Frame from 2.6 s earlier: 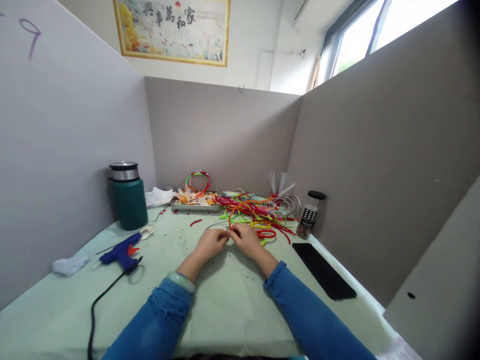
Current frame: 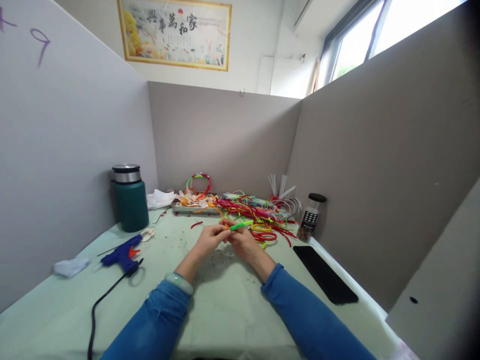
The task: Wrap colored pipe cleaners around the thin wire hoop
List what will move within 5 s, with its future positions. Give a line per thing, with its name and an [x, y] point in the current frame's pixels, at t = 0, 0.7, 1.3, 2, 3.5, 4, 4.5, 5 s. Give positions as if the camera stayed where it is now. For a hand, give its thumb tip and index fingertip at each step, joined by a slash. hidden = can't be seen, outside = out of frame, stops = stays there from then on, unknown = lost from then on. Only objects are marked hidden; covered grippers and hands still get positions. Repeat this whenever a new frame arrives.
thin wire hoop partly wrapped in green and yellow: [234, 228] [228, 224] stops
orange pipe cleaner: [224, 219] [223, 224] [223, 227] [223, 229] [222, 234] [220, 235] [220, 232] [217, 235]
left hand: [231, 231]/[227, 241] [224, 227]/[225, 231] [224, 227]/[226, 228] [224, 227]/[227, 228] [221, 224]/[223, 224] [219, 223]/[223, 224] [220, 223]/[223, 224] [223, 226]/[223, 230]
right hand: [227, 233]/[224, 222] [228, 229]/[229, 232] [227, 230]/[227, 231] [227, 228]/[228, 233] [227, 229]/[225, 232] [225, 230]/[222, 234] stops

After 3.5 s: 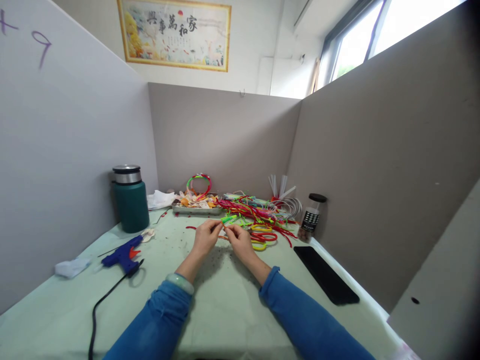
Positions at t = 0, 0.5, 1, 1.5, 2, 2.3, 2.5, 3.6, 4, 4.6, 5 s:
orange pipe cleaner: [222, 235] [221, 235] [221, 233] [218, 236] [204, 230] [202, 231] [201, 232] [213, 225] stops
left hand: [221, 225]/[223, 225] [220, 224]/[223, 225] [220, 224]/[223, 224] [223, 226]/[223, 230] [226, 234]/[225, 235] [225, 234]/[223, 238] [226, 236]/[223, 238] [225, 229]/[228, 229] stops

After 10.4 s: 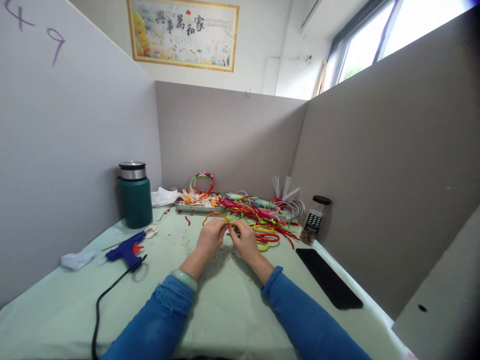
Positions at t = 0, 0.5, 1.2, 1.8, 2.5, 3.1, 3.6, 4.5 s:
thin wire hoop partly wrapped in green and yellow: [229, 223] [230, 224] [231, 227] [222, 211] [234, 219] [214, 205] [206, 203] [211, 210]
orange pipe cleaner: [215, 214] [217, 218] [223, 226] [221, 233] [237, 220] [227, 217] [242, 209] [238, 215]
left hand: [226, 227]/[230, 224] [227, 228]/[232, 224] [229, 231]/[232, 230] [218, 214]/[220, 214] [233, 224]/[236, 223] [211, 211]/[214, 210] [203, 209]/[203, 211] [207, 215]/[209, 215]
right hand: [232, 228]/[229, 226] [233, 228]/[231, 222] [234, 233]/[230, 225] [232, 231]/[228, 225] [235, 225]/[233, 219] [233, 227]/[233, 229] [248, 218]/[247, 219] [264, 211]/[266, 215]

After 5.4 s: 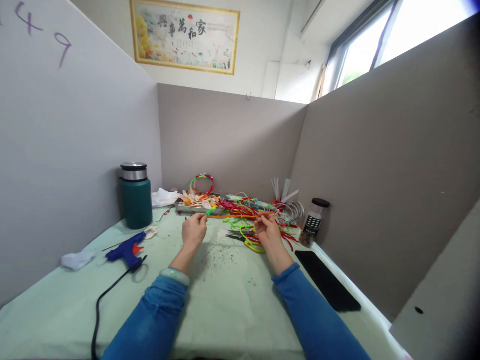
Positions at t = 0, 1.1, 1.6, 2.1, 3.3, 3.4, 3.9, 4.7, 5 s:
thin wire hoop partly wrapped in green and yellow: [210, 213] [200, 206] [217, 212] [230, 221] [225, 223] [226, 224] [227, 231] stops
orange pipe cleaner: [237, 216] [231, 216] [228, 221] [235, 226] [238, 230] [242, 230] [252, 227] [232, 201] [227, 216]
left hand: [205, 217]/[207, 217] [197, 210]/[198, 210] [213, 215]/[214, 213] [227, 226]/[230, 224] [223, 227]/[224, 233] [223, 229]/[224, 232] [226, 235]/[227, 241] [227, 229]/[226, 238] [225, 231]/[224, 239]
right hand: [261, 216]/[266, 215] [261, 214]/[259, 216] [230, 227]/[226, 228] [237, 221]/[236, 225] [227, 231]/[226, 234] [225, 234]/[223, 237] [232, 226]/[229, 230] [231, 227]/[229, 236] [230, 229]/[232, 237]

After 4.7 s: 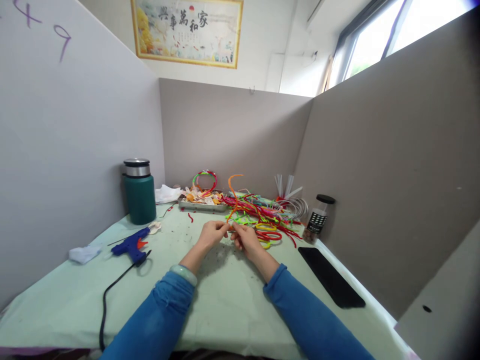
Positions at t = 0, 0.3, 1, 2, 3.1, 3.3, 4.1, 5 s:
orange pipe cleaner: [235, 197] [229, 212] [226, 220] [229, 226] [232, 227] [236, 227] [256, 224] [243, 208]
left hand: [230, 225]/[229, 234] [228, 227]/[227, 235] [230, 226]/[233, 224] [230, 226]/[232, 227] [224, 223]/[227, 223] [227, 226]/[227, 232] [229, 234]/[232, 238] [233, 231]/[229, 241]
right hand: [233, 223]/[231, 232] [233, 225]/[235, 233] [235, 223]/[236, 228] [233, 228]/[231, 231] [235, 223]/[233, 225] [238, 221]/[235, 224] [240, 219]/[232, 221] [235, 224]/[238, 233]

